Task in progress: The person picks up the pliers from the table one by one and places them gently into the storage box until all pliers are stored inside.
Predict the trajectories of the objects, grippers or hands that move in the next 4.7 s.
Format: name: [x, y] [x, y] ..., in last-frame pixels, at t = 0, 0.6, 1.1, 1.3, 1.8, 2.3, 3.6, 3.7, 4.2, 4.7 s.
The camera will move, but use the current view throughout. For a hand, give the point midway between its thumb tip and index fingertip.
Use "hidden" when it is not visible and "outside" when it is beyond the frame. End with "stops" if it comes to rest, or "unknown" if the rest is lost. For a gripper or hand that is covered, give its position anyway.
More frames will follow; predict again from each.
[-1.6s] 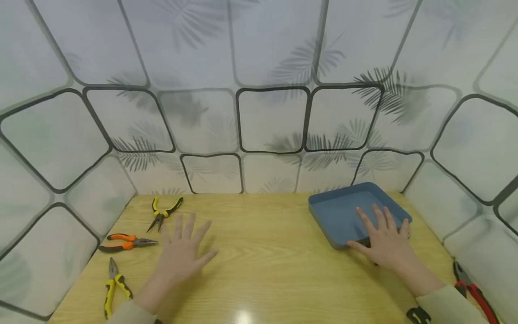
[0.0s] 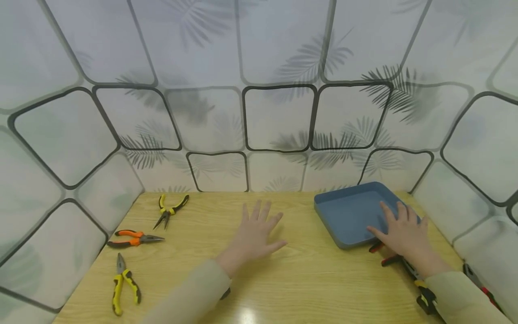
blue plastic tray: [365, 213] [365, 213] [365, 213] [365, 213] [365, 213] [365, 213] [342, 215] [340, 215] [334, 216] [326, 216]
left hand: [284, 226] [309, 228] [325, 230] [328, 230] stops
right hand: [373, 214] [382, 209] [389, 205] [391, 204] [392, 207] [395, 208] [376, 213] [374, 213] [368, 214] [361, 217]

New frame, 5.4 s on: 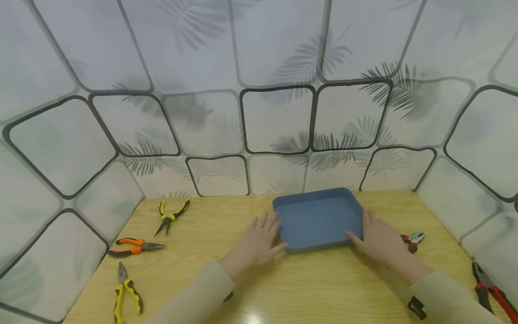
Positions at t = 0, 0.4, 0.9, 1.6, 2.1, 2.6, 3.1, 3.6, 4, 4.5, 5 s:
blue plastic tray: [319, 220] [313, 221] [305, 224] [297, 227] [293, 230] [289, 233] stops
left hand: [283, 231] [276, 231] [267, 232] [254, 234] unknown
right hand: [355, 222] [349, 226] [343, 230] [336, 235] [332, 240] [329, 244] [328, 248] stops

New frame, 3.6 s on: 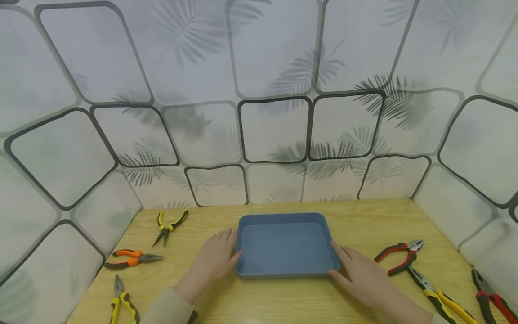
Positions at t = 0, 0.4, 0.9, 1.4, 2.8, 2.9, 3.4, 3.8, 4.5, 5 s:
right hand: [328, 258] [328, 258] [327, 258] [328, 259] [358, 260] [359, 260] [367, 258] [374, 255] [381, 256] [383, 260]

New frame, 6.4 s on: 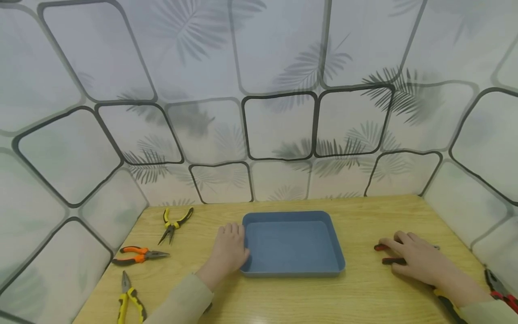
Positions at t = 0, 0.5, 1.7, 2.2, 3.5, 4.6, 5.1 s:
red and black combination pliers: [405, 252] [405, 252] [390, 243] [378, 241] [354, 229] [330, 224] [317, 225]
right hand: [383, 254] [380, 252] [364, 245] [353, 244] [331, 230] [309, 227] [296, 228]

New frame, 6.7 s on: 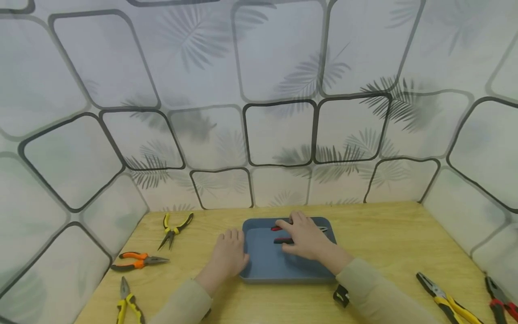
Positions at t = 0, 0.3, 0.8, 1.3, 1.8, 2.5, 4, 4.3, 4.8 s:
right hand: [278, 235] [277, 235] [279, 235] [280, 234] [280, 233] [281, 232] [291, 240] [294, 241] [302, 243]

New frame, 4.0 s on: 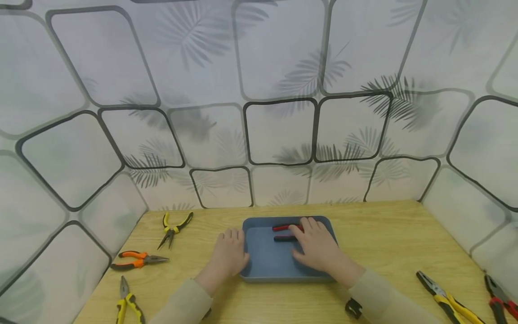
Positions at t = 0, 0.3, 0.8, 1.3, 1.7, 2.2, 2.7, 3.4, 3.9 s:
right hand: [291, 239] [295, 240] [302, 242] [309, 244] [315, 247] [323, 247] [332, 248] [344, 253] [355, 256]

